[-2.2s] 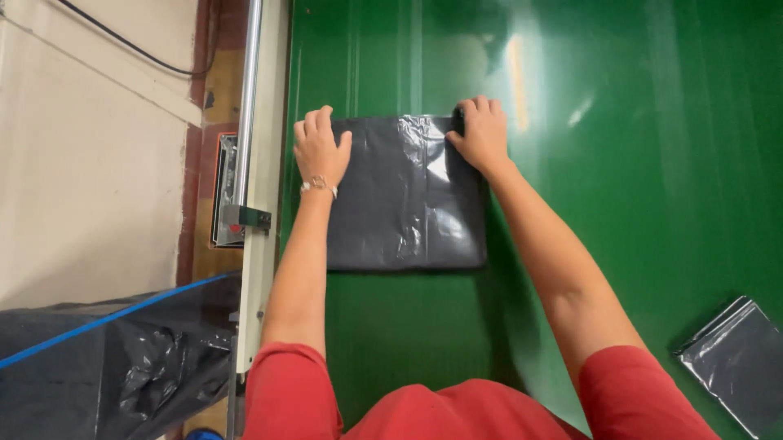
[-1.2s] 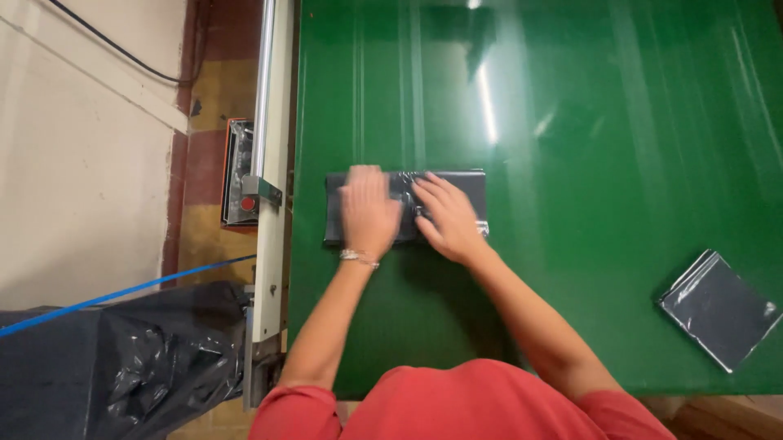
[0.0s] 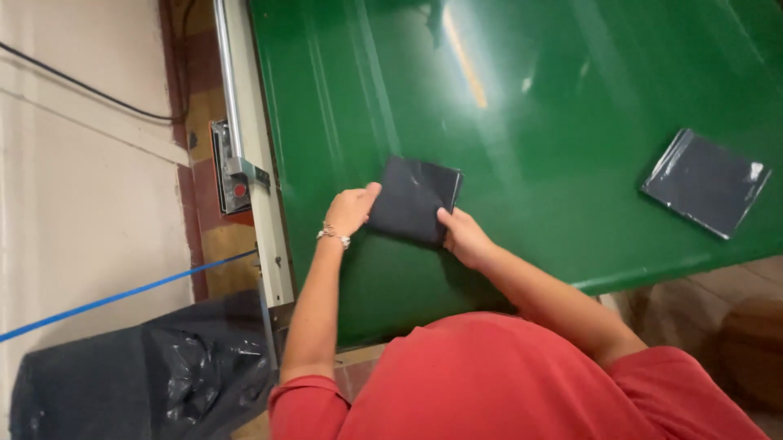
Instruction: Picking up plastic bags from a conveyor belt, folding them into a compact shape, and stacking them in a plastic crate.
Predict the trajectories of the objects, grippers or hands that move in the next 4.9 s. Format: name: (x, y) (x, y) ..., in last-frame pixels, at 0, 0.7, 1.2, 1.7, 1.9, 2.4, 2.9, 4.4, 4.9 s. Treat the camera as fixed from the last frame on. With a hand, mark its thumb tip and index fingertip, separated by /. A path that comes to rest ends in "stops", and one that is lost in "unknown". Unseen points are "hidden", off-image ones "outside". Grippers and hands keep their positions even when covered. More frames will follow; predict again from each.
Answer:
black plastic bag: (415, 200) (606, 202) (717, 176) outside outside outside outside outside outside
left hand: (377, 186)/(377, 201) (579, 199)/(562, 190) (685, 159)/(664, 157) (780, 176)/(780, 163) outside outside outside outside outside
right hand: (429, 207)/(423, 209) (612, 213)/(645, 179) (750, 194)/outside outside outside outside outside outside outside

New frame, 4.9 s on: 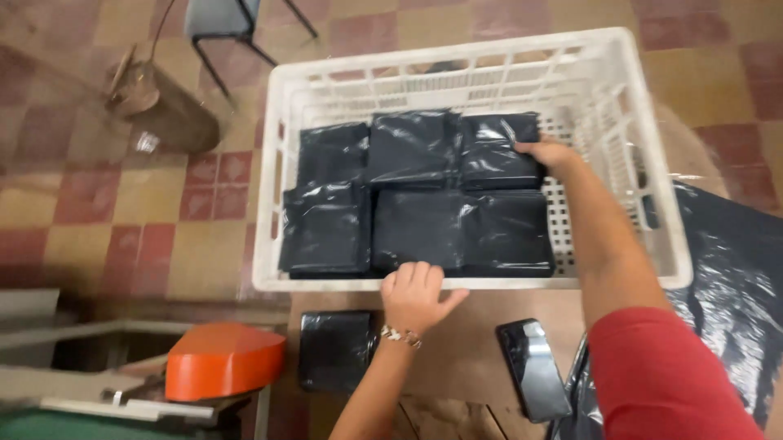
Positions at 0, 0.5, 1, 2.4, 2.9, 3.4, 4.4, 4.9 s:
left hand: (465, 293)/(433, 280) (467, 313)/(445, 263) outside outside outside outside outside outside

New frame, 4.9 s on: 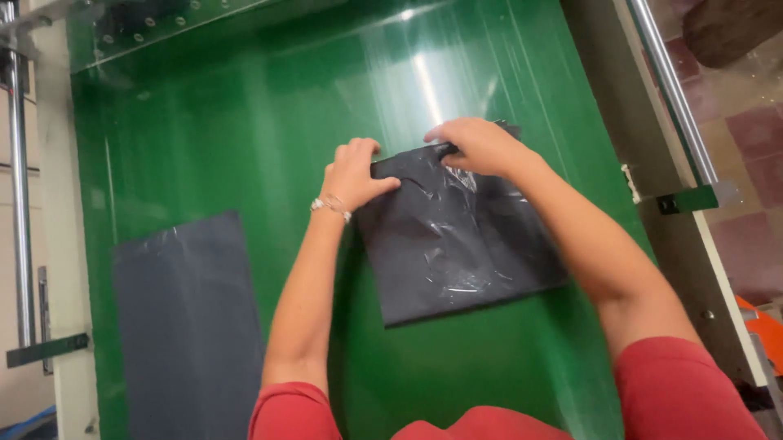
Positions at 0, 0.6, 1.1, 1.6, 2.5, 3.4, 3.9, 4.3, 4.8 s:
black plastic bag: (462, 232) (461, 236) (464, 226) (444, 263) (450, 278) (496, 301) (488, 304) stops
black plastic bag: (188, 330) (188, 330) (188, 330) (188, 330) (188, 330) (188, 330) (188, 330) (221, 340) (244, 257)
left hand: (397, 185)/(378, 153) (407, 174)/(401, 163) (445, 226)/(432, 220) (347, 229)/(388, 236) (419, 338)/(405, 302) (457, 306)/(428, 276) outside outside (106, 265)/(102, 257)
right hand: (444, 164)/(432, 139) (471, 171)/(467, 136) (469, 169)/(477, 135) (502, 271)/(507, 274) (491, 281)/(505, 240) (541, 356)/(546, 336) outside outside (198, 230)/(205, 218)

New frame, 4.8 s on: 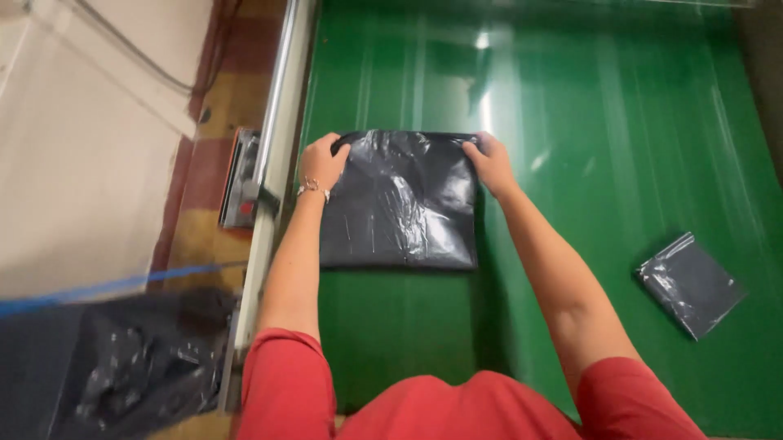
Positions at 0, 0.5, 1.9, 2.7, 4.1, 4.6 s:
black plastic bag: (399, 199) (399, 211) (395, 233) (423, 262) (658, 261) outside
left hand: (350, 147)/(344, 140) (385, 176)/(385, 181) (352, 273)/(345, 266) (417, 255)/(395, 246) (665, 254)/(642, 232) outside
right hand: (463, 143)/(466, 137) (445, 155)/(452, 147) (404, 258)/(407, 218) (448, 275)/(441, 273) (729, 315)/(774, 299) outside

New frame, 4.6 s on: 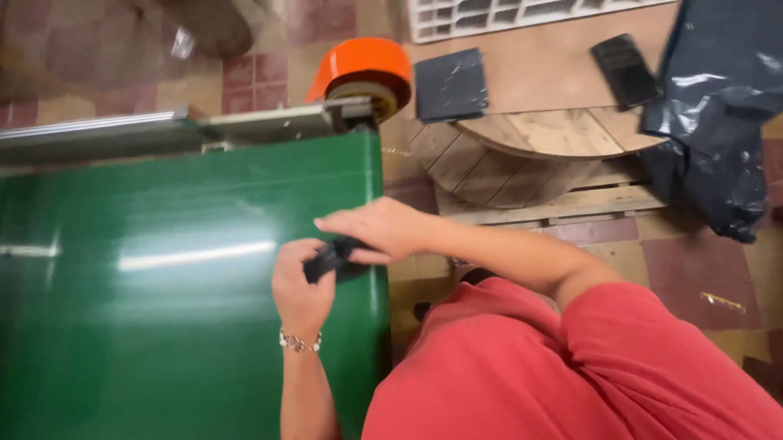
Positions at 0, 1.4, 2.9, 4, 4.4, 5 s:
black plastic bag: (333, 258) (529, 104) stops
left hand: (327, 256)/(317, 254) (472, 283)/(467, 283) outside outside outside (393, 424)/(372, 424)
right hand: (353, 253)/(320, 221) (538, 58)/(564, 20) outside/(325, 437) (365, 407)/(343, 399) (373, 376)/(359, 369) (336, 287)/(324, 263)

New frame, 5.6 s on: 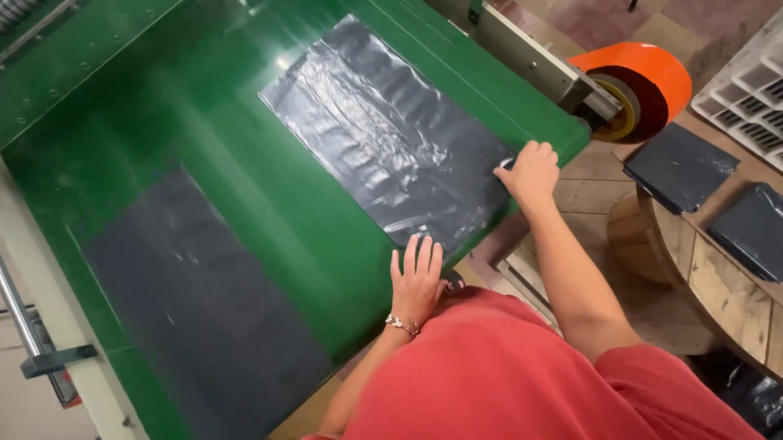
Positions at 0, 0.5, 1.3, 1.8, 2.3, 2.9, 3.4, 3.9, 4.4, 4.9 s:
black plastic bag: (385, 141) (407, 164) (368, 160) (359, 146) (374, 160) (378, 160) (391, 158) (410, 154) stops
black plastic bag: (206, 306) (206, 306) (206, 306) (206, 306) (206, 306) (206, 306) (206, 306) (206, 306) (206, 306) (219, 318)
left hand: (443, 284)/(438, 247) (439, 285)/(434, 277) (290, 144)/(281, 145) (317, 147)/(339, 148) (304, 192)/(323, 183) (386, 190)/(340, 171) (398, 225)/(384, 228) (382, 155)/(374, 165) (364, 288)/(322, 270) outside/(226, 433)
right hand: (496, 172)/(530, 153) (520, 194)/(534, 168) (352, 77)/(368, 58) (354, 84)/(352, 71) (434, 145)/(429, 142) (380, 167)/(372, 125) (399, 222)/(384, 208) (438, 159)/(430, 158) (384, 277)/(369, 268) (307, 397)/(298, 392)

